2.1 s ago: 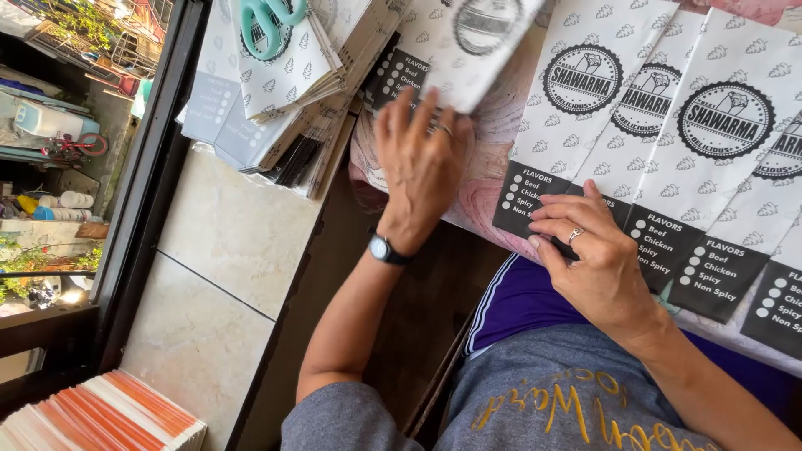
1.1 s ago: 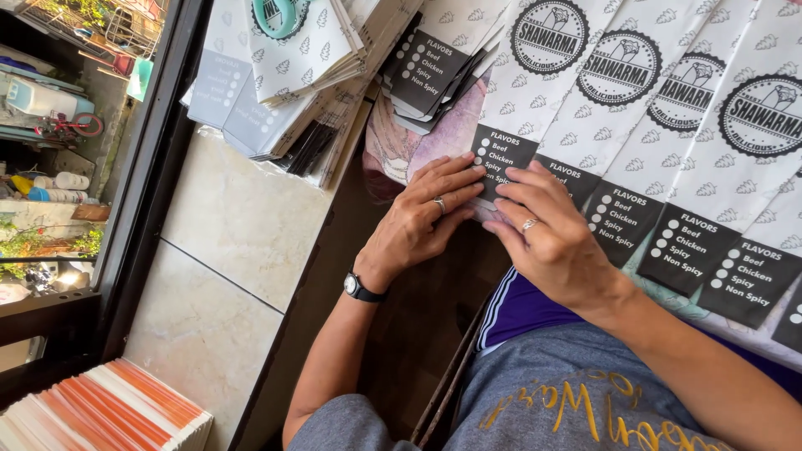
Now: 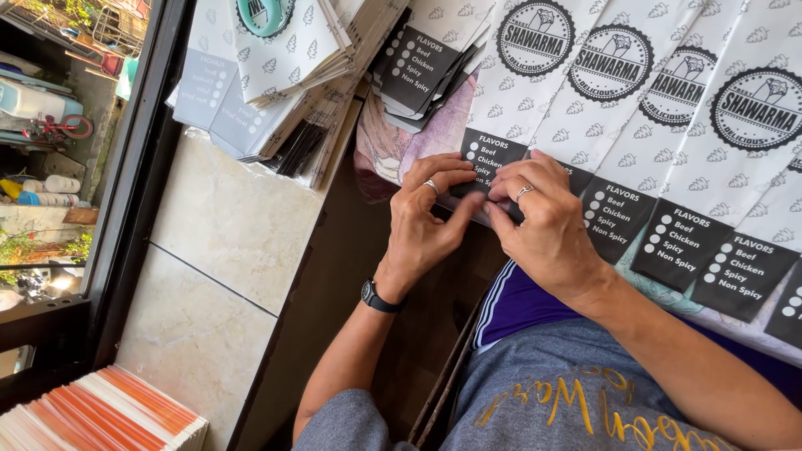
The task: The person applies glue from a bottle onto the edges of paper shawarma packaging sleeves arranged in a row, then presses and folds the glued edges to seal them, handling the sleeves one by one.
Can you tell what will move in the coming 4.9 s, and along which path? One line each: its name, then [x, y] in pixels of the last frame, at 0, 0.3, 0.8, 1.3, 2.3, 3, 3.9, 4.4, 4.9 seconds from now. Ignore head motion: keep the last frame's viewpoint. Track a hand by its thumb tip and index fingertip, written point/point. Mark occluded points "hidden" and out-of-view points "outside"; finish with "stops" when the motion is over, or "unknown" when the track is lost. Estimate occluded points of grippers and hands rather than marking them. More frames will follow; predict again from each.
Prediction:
left hand: [478, 193]/[476, 177] [467, 183]/[483, 171] [501, 190]/[516, 171] outside outside outside outside outside outside
right hand: [486, 199]/[497, 200] [488, 202]/[498, 198] [631, 218]/[652, 198] outside outside outside outside outside outside

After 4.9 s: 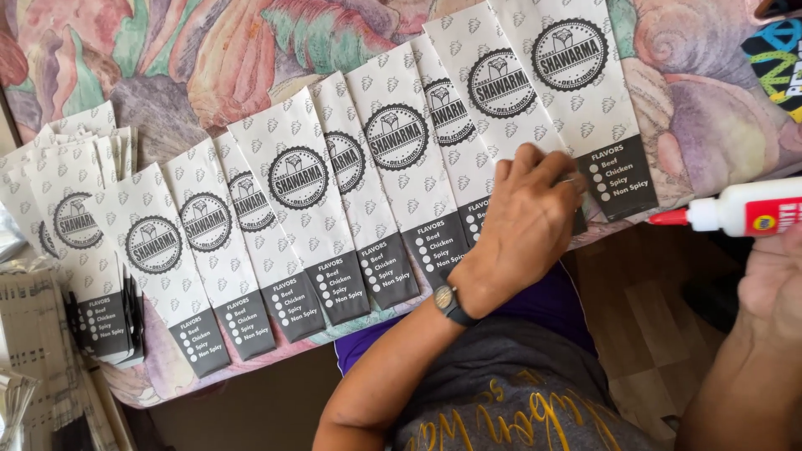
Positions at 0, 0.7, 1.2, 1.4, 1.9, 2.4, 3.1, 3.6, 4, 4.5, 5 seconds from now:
white glue bottle with red tip: [758, 210] [648, 227] [666, 223] [645, 226] [646, 222] [682, 220] [609, 238] [567, 250] [655, 232] [530, 257] [573, 250]
left hand: [571, 193]/[575, 203] [558, 259]/[555, 220] [544, 224]/[554, 221] [530, 223]/[554, 219] [527, 224]/[552, 218] [492, 237]/[497, 241] [506, 271]/[494, 250] [489, 257]/[496, 246] [461, 248]/[481, 242] [448, 300]/[437, 271] [437, 281]/[435, 273]
right hand: [791, 219]/[800, 197] [643, 243]/[693, 212] [660, 239]/[706, 212] [643, 243]/[696, 210] [647, 237]/[700, 206] [700, 233]/[736, 190] [604, 255]/[645, 212] [560, 262]/[595, 238] [665, 244]/[693, 214] [521, 271]/[549, 238] [572, 268]/[601, 225]

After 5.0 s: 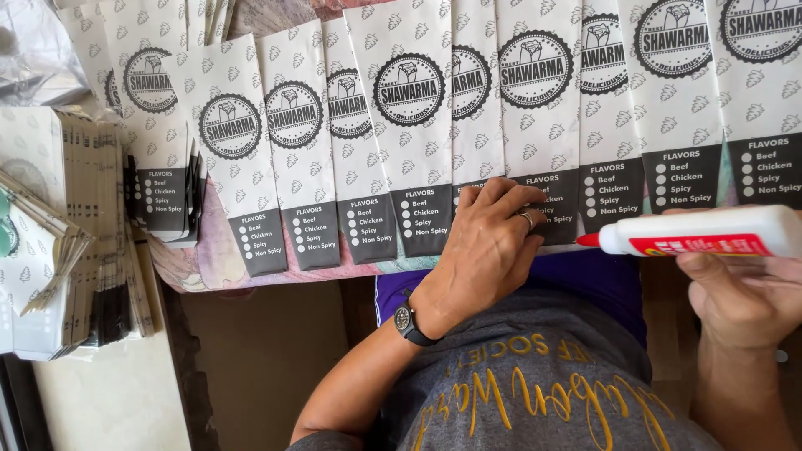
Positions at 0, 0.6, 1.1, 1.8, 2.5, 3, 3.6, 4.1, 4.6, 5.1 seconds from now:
white glue bottle with red tip: [695, 236] [705, 232] [582, 234] [583, 232] [588, 223] [465, 237] [506, 235] [504, 246] [539, 241] [503, 241]
left hand: [539, 233]/[539, 224] [515, 223]/[545, 216] [478, 260]/[479, 230] [473, 239]/[478, 228] [427, 237]/[428, 228] [420, 265]/[428, 230] [414, 244]/[428, 229] [400, 244]/[429, 230] stops
right hand: [688, 254]/[742, 215] [707, 247]/[752, 221] [571, 248]/[607, 223] [577, 245]/[620, 218] [586, 240]/[630, 198] [463, 262]/[479, 220] [499, 250]/[528, 214] [487, 255]/[501, 232] [529, 256]/[559, 224] [493, 254]/[510, 222]

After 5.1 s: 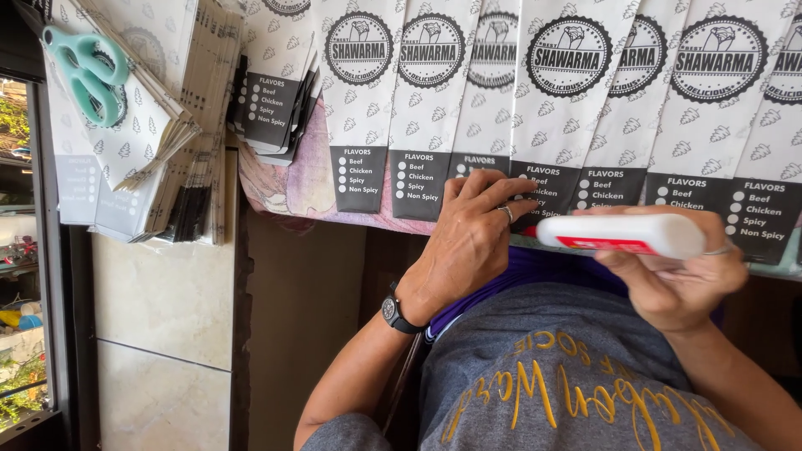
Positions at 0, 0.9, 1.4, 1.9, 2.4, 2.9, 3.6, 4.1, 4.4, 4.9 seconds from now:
white glue bottle with red tip: [617, 236] [583, 196] [519, 198] [580, 205] [542, 204] [603, 197] [466, 183] [505, 189] [487, 192] [473, 190]
left hand: [502, 213]/[537, 204] [453, 215]/[465, 198] [461, 225]/[465, 211] [464, 211]/[465, 199] [439, 206]/[465, 196] [431, 189]/[436, 182] [409, 220]/[406, 191] [410, 204]/[405, 194] [407, 204]/[405, 192] [382, 200]/[404, 190]
right hand: [602, 247]/[631, 218] [571, 218]/[617, 179] [510, 222]/[538, 180] [565, 222]/[609, 185] [533, 227]/[566, 185] [594, 216]/[651, 168] [465, 204]/[489, 163] [499, 204]/[534, 170] [478, 212]/[505, 172] [463, 211]/[487, 169]

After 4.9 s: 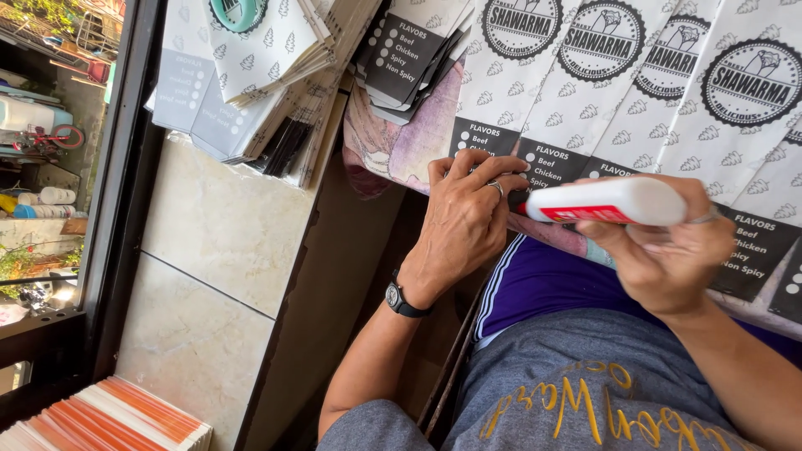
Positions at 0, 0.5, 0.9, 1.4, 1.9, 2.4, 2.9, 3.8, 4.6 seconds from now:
white glue bottle with red tip: [601, 203] [662, 204] [550, 176] [531, 167] [538, 170] [564, 182] [555, 164] outside outside
left hand: [497, 189]/[525, 184] [488, 179]/[505, 172] [451, 193]/[453, 175] [443, 203]/[451, 174] [446, 187]/[453, 173] [431, 186]/[456, 174] [443, 175]/[471, 169] outside outside
right hand: [581, 222]/[627, 186] [650, 222]/[715, 193] [542, 202]/[580, 164] [520, 190]/[550, 154] [523, 192]/[559, 161] [550, 202]/[591, 172] [552, 197]/[587, 148] outside outside

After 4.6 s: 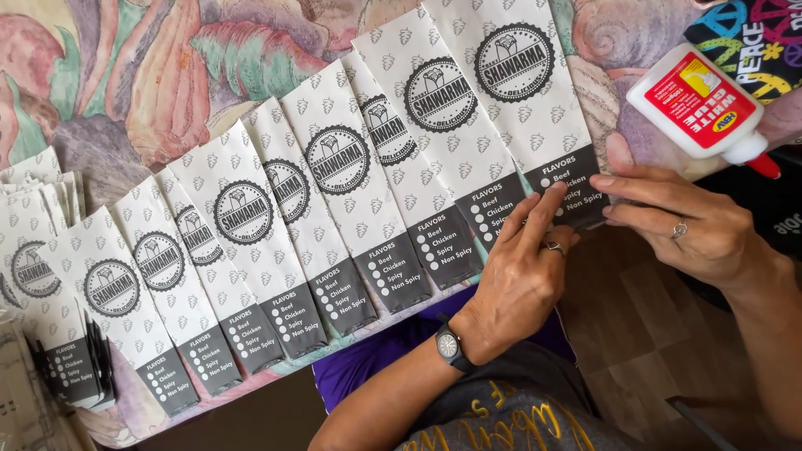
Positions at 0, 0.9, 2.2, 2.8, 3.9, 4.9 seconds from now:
left hand: [547, 236]/[559, 250] [542, 238]/[564, 235] [544, 230]/[562, 209] [536, 262]/[552, 240] [493, 259]/[495, 271] [486, 256]/[490, 239]
right hand: [614, 211]/[606, 214] [594, 204]/[610, 177] [607, 193]/[610, 174] [599, 203]/[582, 194] [535, 239]/[538, 240] [531, 227]/[529, 226]

